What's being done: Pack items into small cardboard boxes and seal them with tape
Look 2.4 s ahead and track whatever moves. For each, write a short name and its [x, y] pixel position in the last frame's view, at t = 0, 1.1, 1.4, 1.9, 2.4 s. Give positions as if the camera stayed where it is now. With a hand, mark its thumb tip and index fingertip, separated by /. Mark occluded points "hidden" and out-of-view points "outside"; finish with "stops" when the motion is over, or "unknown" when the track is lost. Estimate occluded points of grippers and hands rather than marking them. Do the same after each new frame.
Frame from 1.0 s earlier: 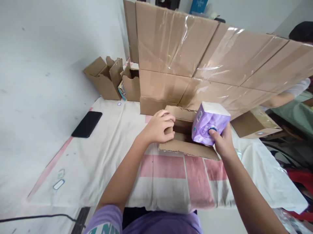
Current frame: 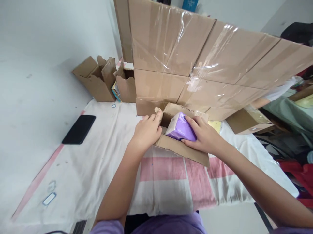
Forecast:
purple tissue pack: [181, 128] [178, 136] [178, 136] hidden hidden
small cardboard box: [180, 138] [185, 138] [188, 139] [189, 137] [198, 145]
left hand: [159, 126]/[162, 112] [159, 121]/[161, 107] [157, 120]/[162, 115] [163, 128]/[165, 131] [166, 133]/[167, 130]
right hand: [181, 139]/[184, 116] [204, 131]/[201, 122] [203, 152]/[204, 133] [200, 139]/[205, 126] [218, 149]/[218, 139]

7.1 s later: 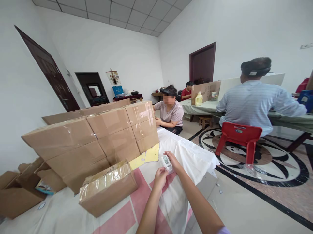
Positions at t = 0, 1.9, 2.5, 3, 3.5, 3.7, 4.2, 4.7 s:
strip of clear tape: hidden hidden hidden hidden hidden hidden [167, 162] [105, 179]
right hand: [167, 152]/[163, 154] [169, 152]/[165, 155] [168, 153]/[166, 155] [168, 153]/[165, 155] [168, 153]/[165, 155] [168, 153]/[165, 155] [168, 152]/[167, 153] [109, 180]/[106, 175]

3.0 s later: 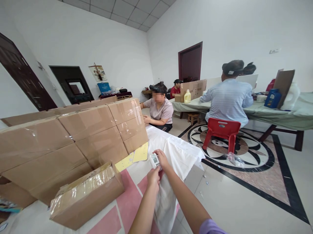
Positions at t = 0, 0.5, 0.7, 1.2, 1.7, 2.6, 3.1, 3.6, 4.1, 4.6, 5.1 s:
small cardboard box: [88, 196] [88, 196] [88, 196] [88, 196] [88, 196] [92, 187] [95, 187] [92, 189] [92, 189] [91, 189] [89, 189]
strip of clear tape: hidden hidden hidden [155, 161] [79, 189] [83, 180] [86, 178] [90, 179] [91, 177] [91, 176] [89, 175]
left hand: [161, 165]/[158, 169] [162, 164]/[161, 168] [160, 166]/[162, 168] [156, 171]/[158, 176] [62, 199]/[83, 191] [74, 192]/[83, 188] [90, 189]/[90, 180] [90, 190]/[91, 181] [90, 191]/[92, 180] [90, 192]/[94, 181] [88, 190]/[90, 178]
right hand: [157, 151]/[154, 153] [157, 152]/[154, 154] [157, 152]/[154, 154] [156, 150]/[155, 151] [84, 189]/[81, 183] [89, 179]/[89, 179] [92, 176]/[91, 179] [92, 178]/[92, 179] [92, 178]/[91, 178] [93, 174]/[90, 175] [91, 172]/[90, 173]

